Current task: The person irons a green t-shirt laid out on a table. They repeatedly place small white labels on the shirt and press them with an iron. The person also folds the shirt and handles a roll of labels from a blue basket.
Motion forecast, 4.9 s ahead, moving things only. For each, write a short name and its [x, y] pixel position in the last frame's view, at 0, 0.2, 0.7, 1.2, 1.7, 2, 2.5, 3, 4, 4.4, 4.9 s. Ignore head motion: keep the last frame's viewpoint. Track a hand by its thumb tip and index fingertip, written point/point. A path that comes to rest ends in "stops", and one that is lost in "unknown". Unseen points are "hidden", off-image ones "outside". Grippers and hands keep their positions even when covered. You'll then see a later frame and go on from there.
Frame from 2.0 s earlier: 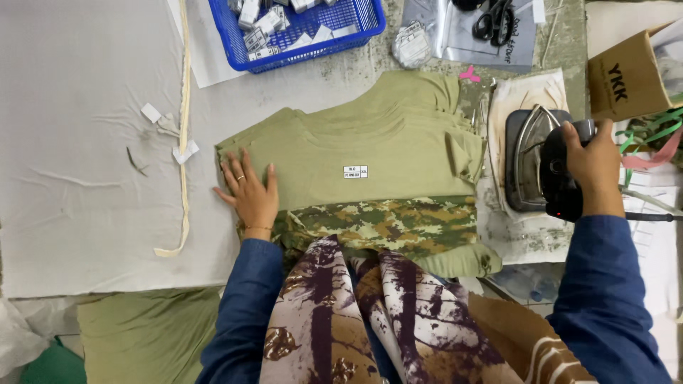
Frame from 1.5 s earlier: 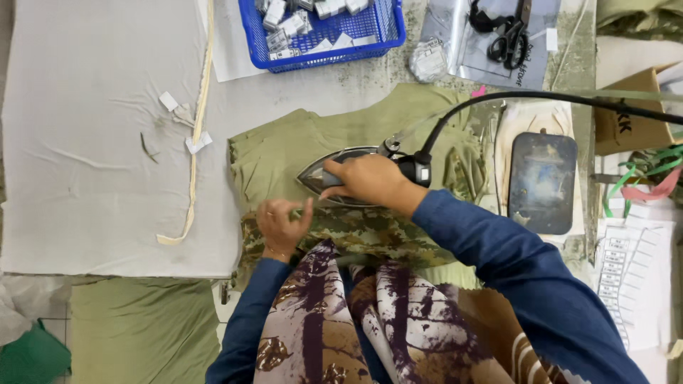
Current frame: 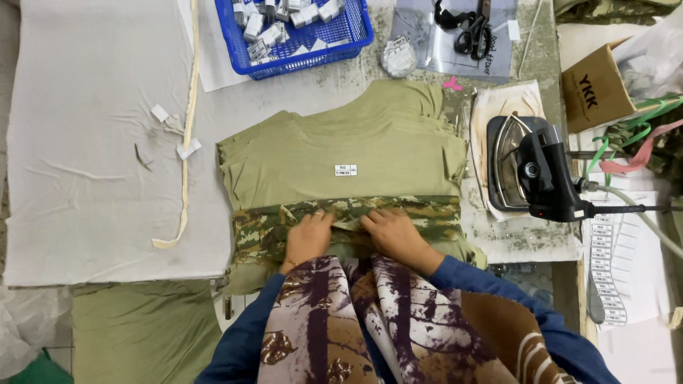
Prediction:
black steam iron: [539, 171] [539, 171] [539, 171] [539, 171] [539, 171] [539, 171] [539, 171] [539, 171] [539, 171] [537, 166] [383, 165]
green t-shirt panel: [347, 229] [359, 226] [357, 172] [342, 166] stops
small white label: hidden hidden hidden hidden [369, 114] [349, 184] [351, 174] stops
left hand: [327, 231]/[330, 226] [298, 233]/[297, 231] [303, 152]/[288, 150] [325, 184]/[314, 155] [350, 166]/[342, 142] [343, 181]/[349, 167] [332, 176]/[302, 153] [351, 188]/[345, 191] [335, 184]/[307, 156] [291, 170]/[271, 150] [265, 169]/[251, 153]
right hand: [376, 229]/[372, 224] [425, 218]/[417, 208] [421, 145]/[428, 142] [402, 75]/[405, 57] [377, 125]/[374, 116] [349, 190]/[354, 168] [361, 175]/[371, 163] [351, 176]/[357, 160] [355, 179]/[373, 171] [526, 131]/[552, 125] [346, 179]/[347, 157]

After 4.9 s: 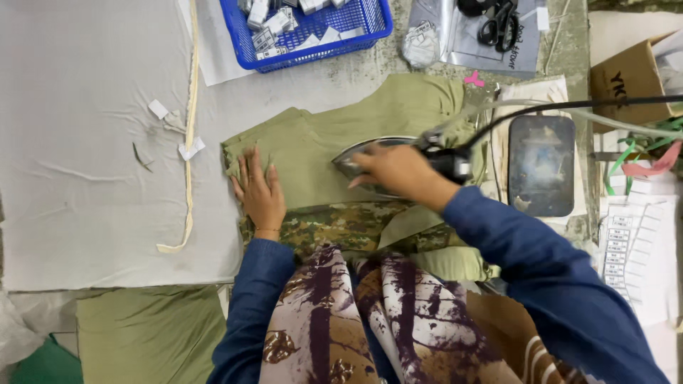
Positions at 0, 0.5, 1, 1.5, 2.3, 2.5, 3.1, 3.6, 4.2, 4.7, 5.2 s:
black steam iron: [400, 166] [478, 166] [550, 172] stops
green t-shirt panel: hidden hidden [371, 227] [379, 189] [367, 173] [362, 172] [350, 165] stops
small white label: hidden hidden hidden hidden hidden hidden hidden [425, 40] [389, 109] [355, 175] [350, 170]
left hand: [271, 166]/[255, 148] [264, 168]/[245, 152] [362, 221]/[362, 211] [311, 201]/[305, 189] [294, 134]/[285, 135] [291, 133]/[278, 127] [310, 171]/[296, 142] [313, 177]/[305, 152] [357, 188]/[350, 152] [343, 180]/[320, 156] [344, 182]/[327, 166]
right hand: [360, 180]/[360, 156] [461, 141]/[476, 132] [434, 200]/[434, 171] [444, 156]/[451, 153] [447, 131]/[446, 127] [429, 131]/[440, 122] [389, 147]/[395, 117] [424, 48]/[430, 39] [353, 174]/[351, 160] [364, 177]/[365, 167] [353, 174]/[358, 168]

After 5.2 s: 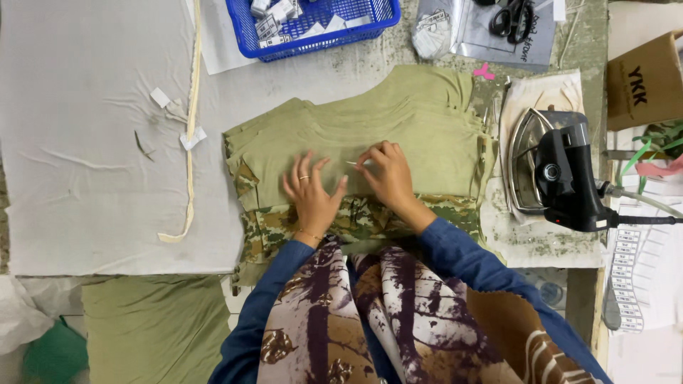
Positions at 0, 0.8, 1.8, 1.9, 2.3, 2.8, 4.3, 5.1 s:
black steam iron: [557, 171] [557, 171] [560, 166] [562, 168] [429, 154] [470, 159] [572, 172] [572, 172]
left hand: [346, 175]/[329, 158] [344, 174]/[312, 146] [302, 161]/[274, 139] [286, 160]/[261, 141] [259, 159]/[244, 140] [243, 163]/[235, 143] [274, 142]/[273, 143] [304, 148]/[286, 124]
right hand: [356, 167]/[360, 161] [369, 166]/[386, 156] [529, 125]/[568, 123] [566, 123]/[597, 127] [390, 169]/[399, 143] [439, 145]/[465, 124] [447, 134]/[451, 126] [429, 42]/[437, 27]

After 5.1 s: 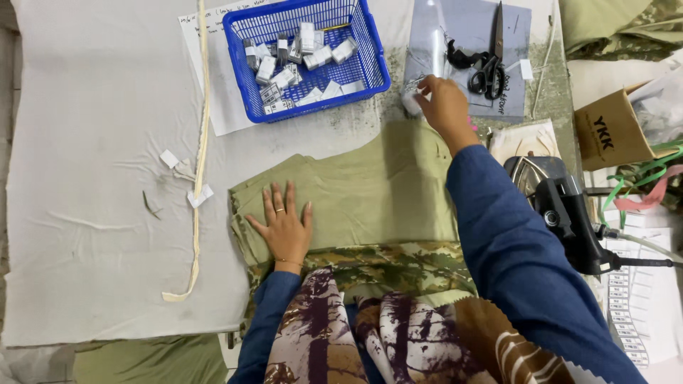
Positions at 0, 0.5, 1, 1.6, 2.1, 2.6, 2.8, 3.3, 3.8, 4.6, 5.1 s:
small white label: hidden hidden hidden [422, 93] [435, 85] [432, 88] [429, 93] [369, 190] [368, 220] stops
left hand: [308, 204]/[290, 183] [309, 203]/[288, 181] [309, 204]/[288, 182] [309, 203]/[289, 181] [309, 203]/[289, 182] [310, 203]/[290, 181] [310, 204]/[289, 182] [344, 212]/[345, 195] [365, 222]/[364, 209] [353, 223]/[318, 190] [347, 221]/[319, 191]
right hand: [415, 104]/[422, 92] [414, 101]/[415, 97] [417, 89]/[421, 89] [427, 77]/[429, 83] [428, 85]/[437, 83] [424, 90]/[433, 88] [417, 93]/[425, 89] [379, 182]/[371, 175] [391, 217]/[392, 196] [375, 219]/[391, 208] [374, 220]/[391, 208]

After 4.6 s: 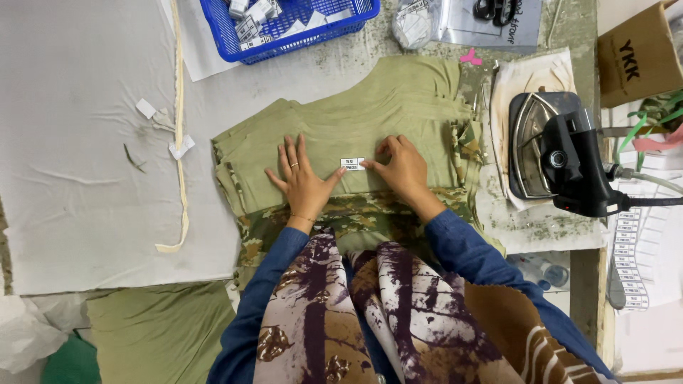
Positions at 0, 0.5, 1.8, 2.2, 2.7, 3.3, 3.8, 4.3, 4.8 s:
black steam iron: [563, 157] [563, 157] [545, 150] [334, 177] [549, 151] [555, 155] stops
green t-shirt panel: hidden hidden hidden hidden hidden [366, 234] [362, 213] [359, 196] [355, 194]
left hand: [341, 172]/[302, 137] [334, 170]/[303, 139] [277, 152]/[256, 133] [232, 163]/[222, 142] [248, 159]/[239, 143] [360, 229]/[354, 214] [340, 214]/[342, 199] [291, 176]/[292, 168] [256, 166]/[254, 162]
right hand: [365, 168]/[381, 155] [363, 168]/[381, 155] [531, 115]/[560, 118] [300, 194]/[302, 162] [541, 109]/[568, 117] [369, 222]/[368, 219] [367, 211]/[375, 195] [422, 135]/[429, 130] [479, 110]/[484, 110]

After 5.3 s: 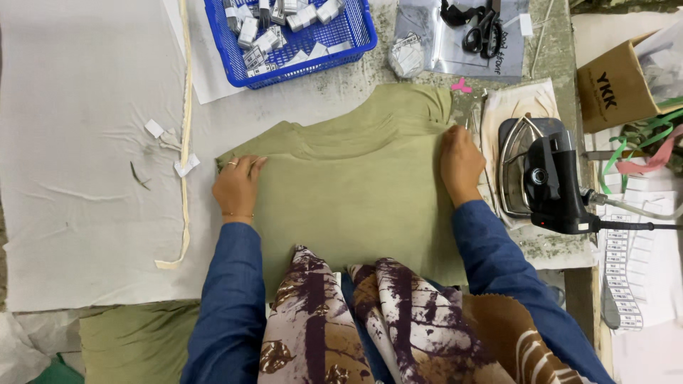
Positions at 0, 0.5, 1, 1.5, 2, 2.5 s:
small white label: hidden hidden [404, 72] [351, 204] [343, 186] [341, 184]
left hand: [263, 160]/[253, 160] [288, 184]/[277, 160] [300, 175]/[288, 156] [342, 200]/[337, 179] [332, 195]/[288, 167] [331, 192]/[291, 165]
right hand: [451, 134]/[457, 134] [405, 106]/[412, 90] [391, 84]/[394, 83] [354, 199]/[354, 188] [353, 187]/[370, 173] [357, 185]/[376, 169]

